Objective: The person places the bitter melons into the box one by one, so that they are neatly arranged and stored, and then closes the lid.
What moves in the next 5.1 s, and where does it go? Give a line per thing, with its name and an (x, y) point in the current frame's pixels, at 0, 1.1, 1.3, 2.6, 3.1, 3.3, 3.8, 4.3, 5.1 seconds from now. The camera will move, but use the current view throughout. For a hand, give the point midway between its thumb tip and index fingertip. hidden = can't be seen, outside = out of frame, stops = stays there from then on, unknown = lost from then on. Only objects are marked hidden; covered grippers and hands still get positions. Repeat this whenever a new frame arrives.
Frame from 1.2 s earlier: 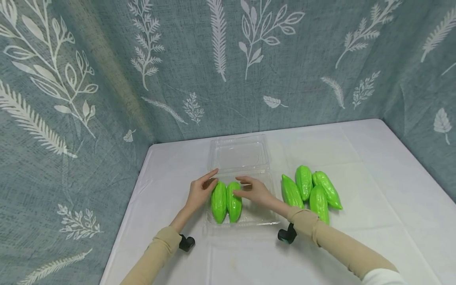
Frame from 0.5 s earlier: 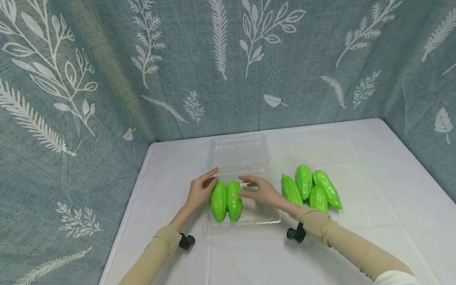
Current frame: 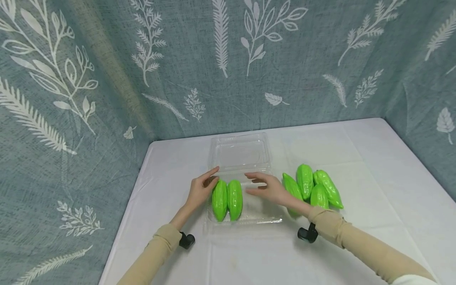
right hand: (237, 181) (261, 170) (266, 165) (310, 142) (313, 144) (311, 148) (307, 161) (305, 169) (304, 174)

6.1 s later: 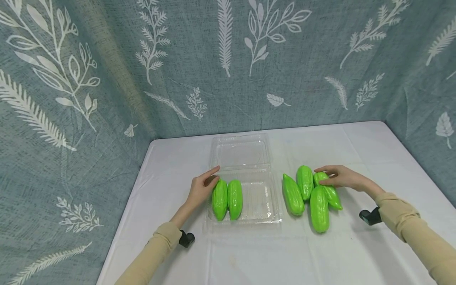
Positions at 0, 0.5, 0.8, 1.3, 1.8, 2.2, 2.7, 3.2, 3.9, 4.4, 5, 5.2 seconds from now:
green bitter melon with pointed tip: (328, 190) (328, 190) (329, 188) (329, 183) (330, 179) (331, 175) (333, 167) (334, 161) (329, 160) (323, 159) (313, 162) (310, 163)
right hand: (305, 176) (305, 176) (306, 173) (308, 168) (310, 165) (314, 159) (318, 151) (323, 146) (321, 146) (315, 144) (305, 147) (302, 148)

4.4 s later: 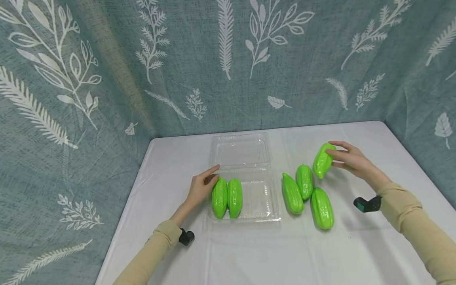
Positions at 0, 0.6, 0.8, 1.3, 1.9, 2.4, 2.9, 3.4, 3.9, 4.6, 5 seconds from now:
green bitter melon with pointed tip: (323, 161) (315, 164) (311, 165) (300, 168) (290, 169) (281, 171) (272, 175) (263, 180) (257, 184) (250, 192) (249, 194)
right hand: (316, 146) (306, 148) (303, 149) (291, 152) (282, 153) (273, 154) (263, 158) (254, 163) (247, 167) (239, 175) (238, 177)

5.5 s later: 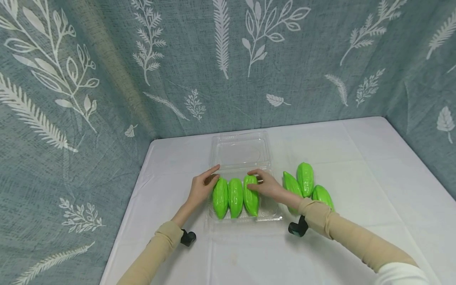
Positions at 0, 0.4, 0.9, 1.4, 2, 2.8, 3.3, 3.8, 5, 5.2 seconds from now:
right hand: (238, 178) (236, 180) (235, 179) (235, 179) (235, 179) (235, 179) (238, 177) (240, 179) (255, 175) (260, 172)

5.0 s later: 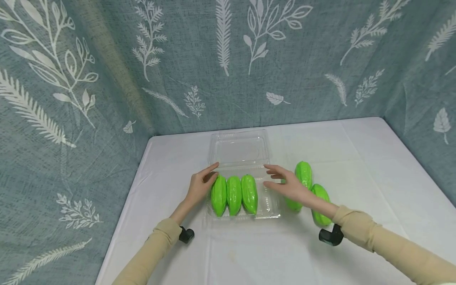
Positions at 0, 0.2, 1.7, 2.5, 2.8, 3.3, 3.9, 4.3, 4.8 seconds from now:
right hand: (254, 173) (260, 170) (294, 150) (292, 157) (290, 161) (289, 164) stops

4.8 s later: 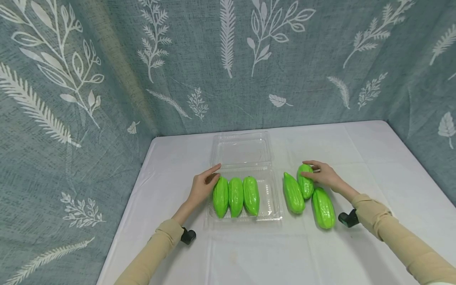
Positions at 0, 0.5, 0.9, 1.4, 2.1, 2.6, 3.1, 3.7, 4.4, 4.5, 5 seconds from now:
green bitter melon: (306, 182) (305, 182) (306, 182) (305, 177) (316, 162) (320, 155) (320, 150) (314, 153) (306, 156) (304, 157) (295, 160)
right hand: (291, 167) (291, 168) (291, 168) (292, 163) (304, 148) (310, 140) (312, 138) (308, 140) (301, 144) (299, 145) (289, 146)

